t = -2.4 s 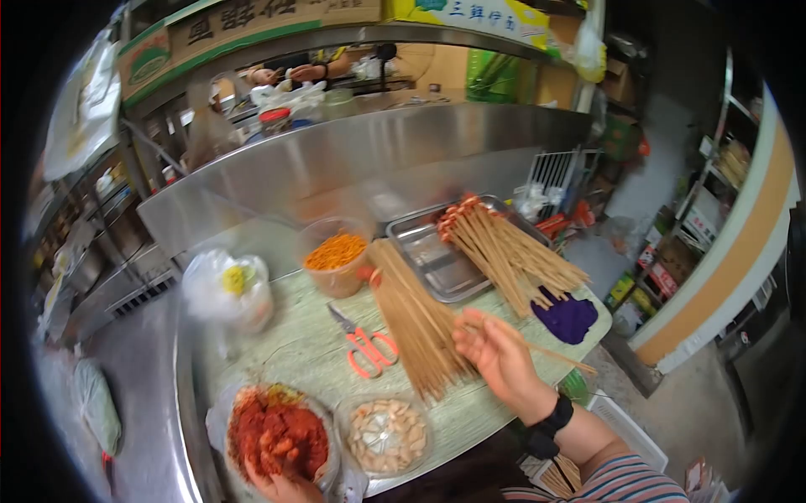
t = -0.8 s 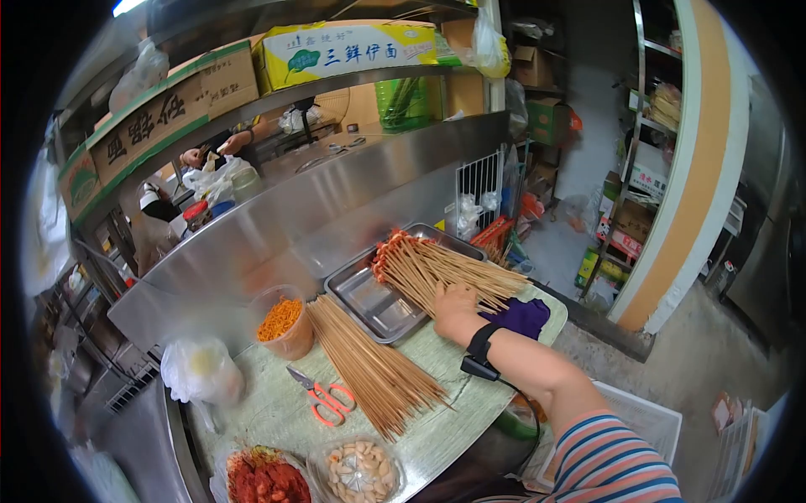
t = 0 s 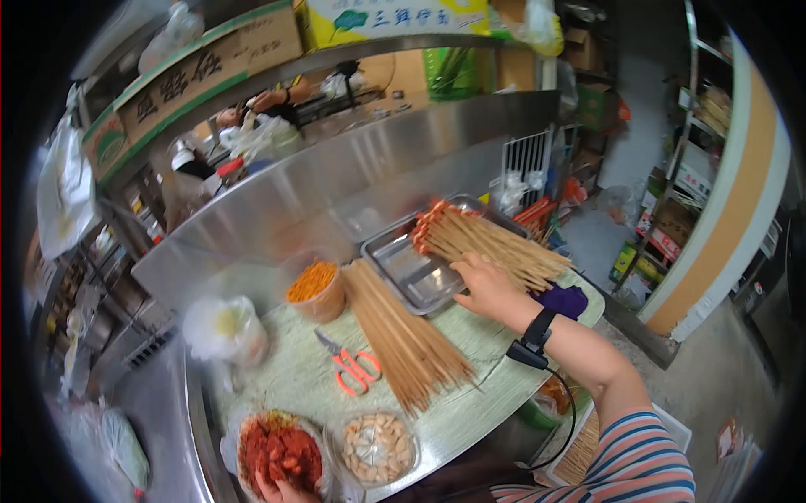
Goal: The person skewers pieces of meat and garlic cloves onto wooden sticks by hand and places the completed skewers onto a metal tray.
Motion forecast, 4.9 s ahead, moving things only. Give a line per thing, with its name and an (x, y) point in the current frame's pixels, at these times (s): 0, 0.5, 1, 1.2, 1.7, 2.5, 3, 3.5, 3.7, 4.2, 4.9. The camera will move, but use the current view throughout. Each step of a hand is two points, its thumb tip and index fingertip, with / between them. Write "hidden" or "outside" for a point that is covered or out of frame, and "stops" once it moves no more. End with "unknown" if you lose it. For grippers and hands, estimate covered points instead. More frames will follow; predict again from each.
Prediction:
pair of wooden skewers: hidden hidden (400, 318) (399, 295) (407, 371) (429, 430) (436, 422) (434, 431) (443, 429) (440, 428) (435, 427)
left hand: (275, 470)/(271, 457) (273, 471)/(263, 458) (273, 471)/(267, 458) (274, 470)/(267, 457) (250, 478)/(239, 463) (267, 499)/(261, 489) (289, 497)/(290, 488) (293, 501)/(293, 491) (294, 497)/(292, 489) (262, 483)/(253, 471) (266, 483)/(270, 472)
right hand: (461, 292)/(457, 268) (376, 345)/(386, 334) (399, 329)/(406, 334) (406, 319)/(412, 324) (384, 396)/(382, 395) (402, 425)/(401, 432) (419, 414)/(415, 425) (417, 419)/(414, 430) (422, 418)/(419, 430) (421, 417)/(418, 429) (417, 415)/(412, 428)

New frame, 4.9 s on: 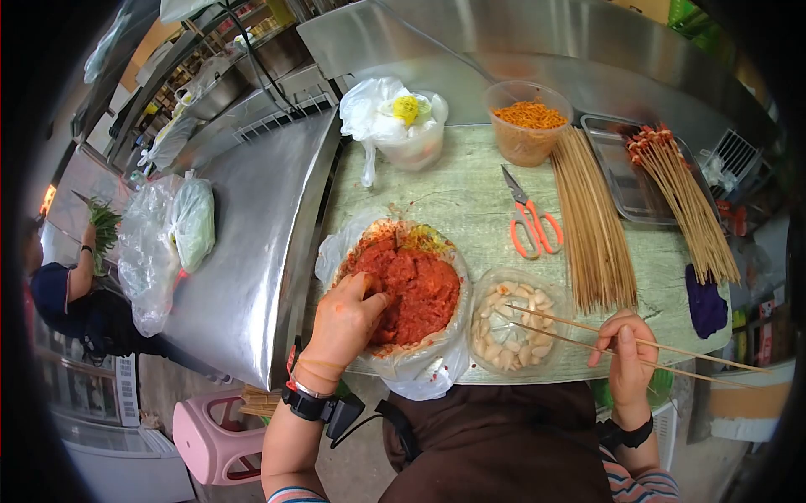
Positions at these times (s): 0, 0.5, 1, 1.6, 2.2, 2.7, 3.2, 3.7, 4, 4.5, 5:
pair of wooden skewers: (635, 350) (644, 350) (657, 333) (662, 316) (661, 307) (612, 355) (604, 403) (610, 393) (595, 404) (572, 412) (559, 413)
piece of red marinated meat: (374, 289) (386, 295) (411, 300) (420, 305) (421, 303) (442, 309) (444, 317) (440, 303) (438, 300) (428, 302) (425, 299)
peeled garlic clove: hidden hidden hidden (519, 294) (508, 288) (453, 312) (442, 308) (432, 294) stops
left hand: (369, 312)/(383, 301) (390, 288)/(392, 282) (421, 295)/(421, 285) (425, 300)/(422, 287) (424, 301)/(423, 290) (440, 310)/(442, 292) (445, 321)/(442, 297) (420, 305)/(423, 286) (417, 308)/(421, 287) unknown
right hand: (629, 325)/(608, 336) (630, 325)/(608, 337) (612, 300)/(597, 310) (603, 282)/(586, 299) (600, 279)/(584, 294) (630, 338)/(586, 340) (551, 401)/(538, 373) (591, 400)/(557, 375) (554, 408)/(537, 382) (532, 405)/(520, 381) (511, 406)/(511, 384)

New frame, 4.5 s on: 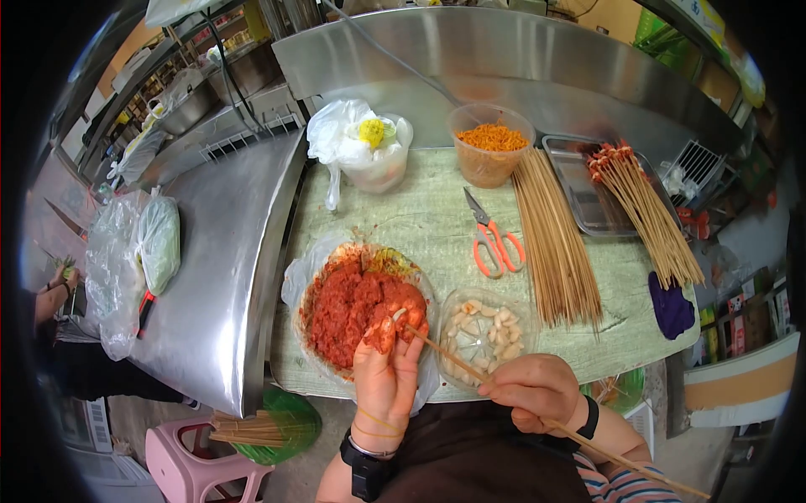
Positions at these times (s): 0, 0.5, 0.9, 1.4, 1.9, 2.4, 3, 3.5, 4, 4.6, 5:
pair of wooden skewers: (548, 419) (535, 420) (516, 403) (511, 379) (520, 371) (516, 375) (515, 370) (528, 339) (662, 204) hidden hidden
piece of red marinated meat: (402, 323) (396, 321) (384, 311) (376, 309) (386, 317) (386, 320) (389, 323) (406, 295) (635, 141) hidden hidden
peeled garlic clove: (399, 314) (396, 313) (383, 303) (375, 303) (383, 316) (386, 319) (388, 322) (403, 294) hidden hidden hidden
right hand: (510, 415)/(495, 394) (489, 418)/(486, 397) (467, 384)/(465, 374) (468, 367)/(462, 352) (499, 359)/(484, 350) (501, 360)/(486, 355) (509, 359)/(495, 355) (562, 341)/(546, 334) (670, 186)/(659, 178) (568, 223)/(568, 217) (558, 228)/(565, 237)

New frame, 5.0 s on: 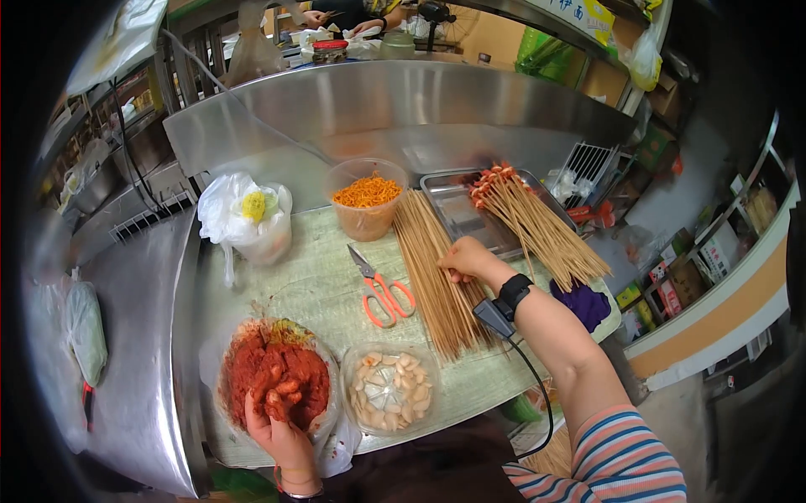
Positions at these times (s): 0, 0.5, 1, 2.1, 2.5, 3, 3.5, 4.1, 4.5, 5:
pair of wooden skewers: (451, 269) (476, 244) (495, 349) (493, 365) (495, 370) (501, 370) (508, 373) (513, 356) (489, 355) (486, 339)
piece of red marinated meat: hidden hidden hidden (257, 395) (261, 395) (247, 403) (254, 398) (280, 385) (274, 389) (285, 387)
left hand: (270, 398)/(264, 378) (268, 396)/(263, 378) (204, 412)/(196, 390) (258, 405)/(259, 392) (253, 411)/(255, 396) (251, 406)/(249, 396) (260, 394)/(257, 380) (286, 378)/(280, 367) stops
right hand: (443, 266)/(451, 272) (474, 243)/(469, 248) (428, 380)/(427, 390) (476, 351)/(461, 365) (481, 354)/(465, 370) (487, 355)/(471, 370) (495, 354)/(475, 366) (456, 350)/(441, 364) (396, 359)/(396, 367) (466, 326)/(448, 344)

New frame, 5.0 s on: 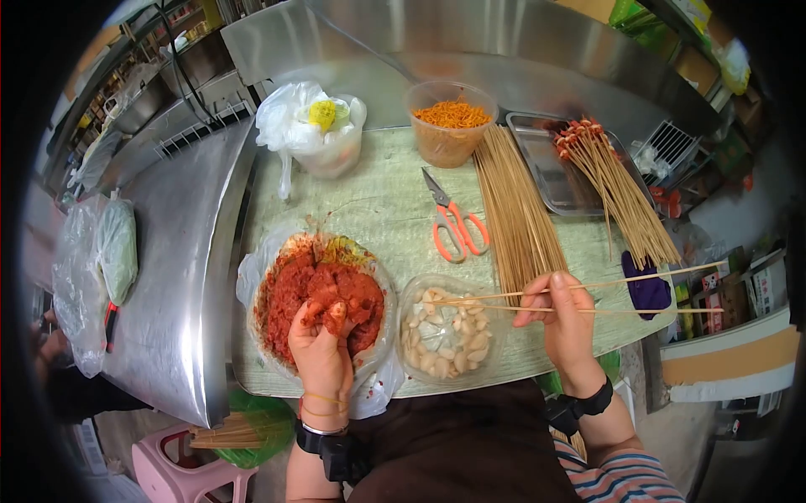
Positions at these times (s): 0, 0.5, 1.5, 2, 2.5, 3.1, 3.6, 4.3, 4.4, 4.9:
pair of wooden skewers: (573, 298) (505, 299) (546, 384) (537, 394) (524, 409) (481, 412) (472, 406) (640, 174) hidden hidden
piece of red marinated meat: (332, 314) (343, 333) (359, 315) (364, 320) (361, 320) (337, 310) (340, 315) (605, 113) (607, 112) hidden
peeled garlic clove: (432, 299) (370, 339) (351, 306) (362, 311) (359, 311) (335, 302) (338, 307) (606, 112) (608, 109) hidden
left hand: (335, 308)/(327, 290) (339, 320)/(367, 315) (345, 321)/(347, 299) (352, 327)/(355, 302) (351, 328)/(354, 306) (329, 318)/(323, 302) (330, 320)/(326, 303) (296, 323)/(281, 302) (301, 319)/(286, 295) (304, 324)/(290, 301)
right hand: (555, 278)/(529, 294) (528, 269)/(502, 287) (538, 383)/(510, 367) (509, 393)/(490, 380) (497, 410)/(481, 390) (427, 384)/(416, 381) (409, 373)/(399, 366) (650, 171)/(639, 159) (644, 155)/(634, 148) (554, 183)/(548, 185)

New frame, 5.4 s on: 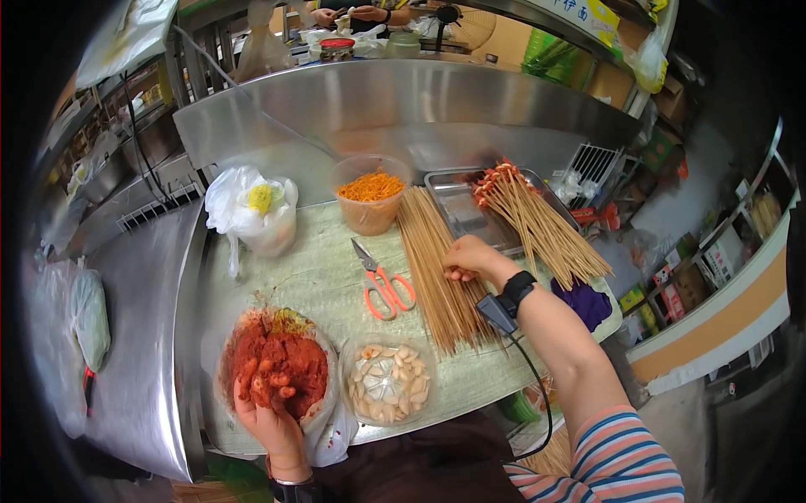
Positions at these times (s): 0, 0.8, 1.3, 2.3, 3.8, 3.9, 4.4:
pair of wooden skewers: (451, 270) (486, 336) (505, 360) (484, 369) (500, 353) (509, 353) (512, 372)
piece of red marinated meat: hidden hidden (272, 415) (238, 388) (291, 375) (292, 373) (296, 378)
left hand: (257, 383)/(249, 364) (231, 404)/(223, 392) (276, 418)/(268, 409) (241, 383)/(246, 377) (296, 377)/(293, 361) (298, 375)/(293, 360) (297, 380)/(291, 368)
right hand: (446, 262)/(451, 270) (433, 370)/(431, 365) (480, 346)/(465, 362) (470, 351)/(450, 365) (451, 341)/(441, 353) (451, 341)/(442, 352) (442, 351)/(438, 354)

